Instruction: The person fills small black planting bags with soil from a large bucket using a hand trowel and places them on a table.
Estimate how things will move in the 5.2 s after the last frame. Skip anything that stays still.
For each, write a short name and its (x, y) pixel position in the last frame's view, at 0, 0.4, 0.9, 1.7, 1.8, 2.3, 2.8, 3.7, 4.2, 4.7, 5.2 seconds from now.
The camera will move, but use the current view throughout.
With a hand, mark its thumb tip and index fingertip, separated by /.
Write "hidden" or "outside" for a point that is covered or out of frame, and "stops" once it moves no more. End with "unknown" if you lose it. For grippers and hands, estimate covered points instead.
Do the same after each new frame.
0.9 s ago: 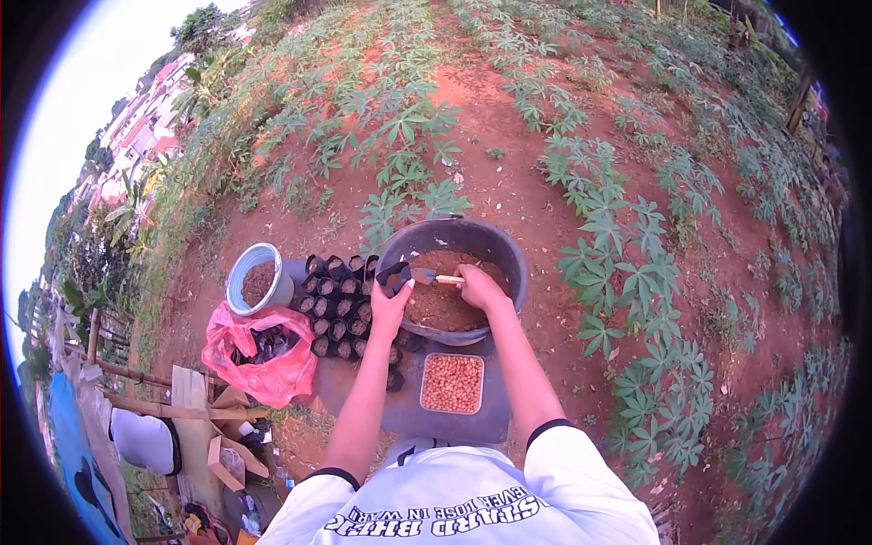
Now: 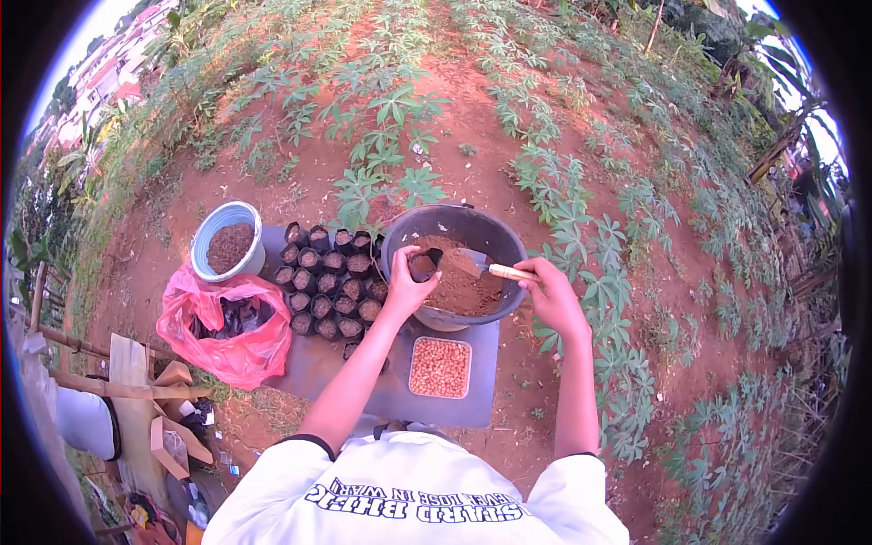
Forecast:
hand trowel with wooden handle: (485, 266) (459, 267) (439, 257) (504, 261) (497, 265) (452, 255) (448, 262) (451, 255) (448, 257) (448, 262) (448, 264)
right hand: (523, 282)/(520, 268) (498, 275)/(494, 261) (467, 258)/(463, 249) (539, 279)/(532, 261) (530, 280)/(523, 257) (481, 262)/(474, 246) (474, 267)/(467, 260) (479, 262)/(472, 253) (481, 264)/(470, 253) (477, 270)/(469, 261) (477, 270)/(466, 264)

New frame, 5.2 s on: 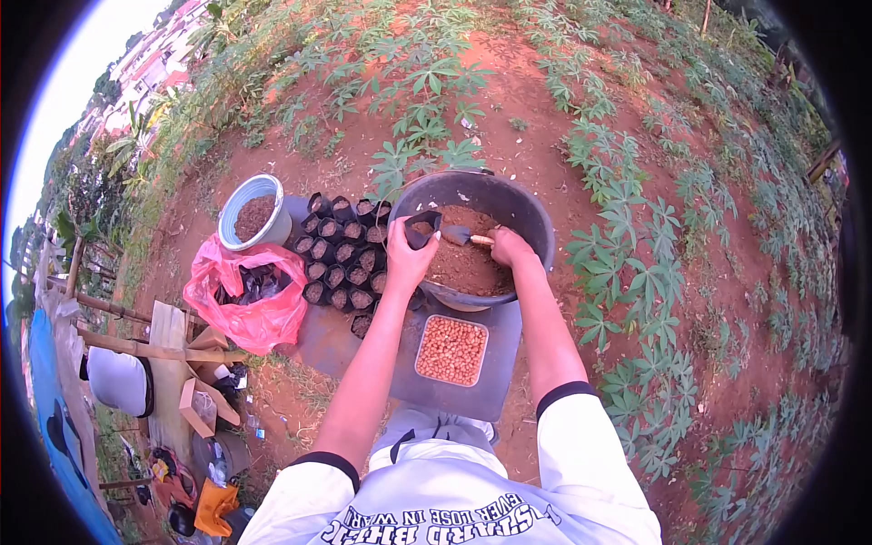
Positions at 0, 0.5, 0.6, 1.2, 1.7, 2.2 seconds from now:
hand trowel with wooden handle: (467, 237) (459, 236) (459, 233) (502, 223) (480, 226) (456, 226)
right hand: (498, 246)/(489, 238) (486, 248)/(483, 242) (487, 243)/(482, 239) (541, 237)/(533, 227) (524, 232)/(515, 222) (497, 226)/(490, 221)

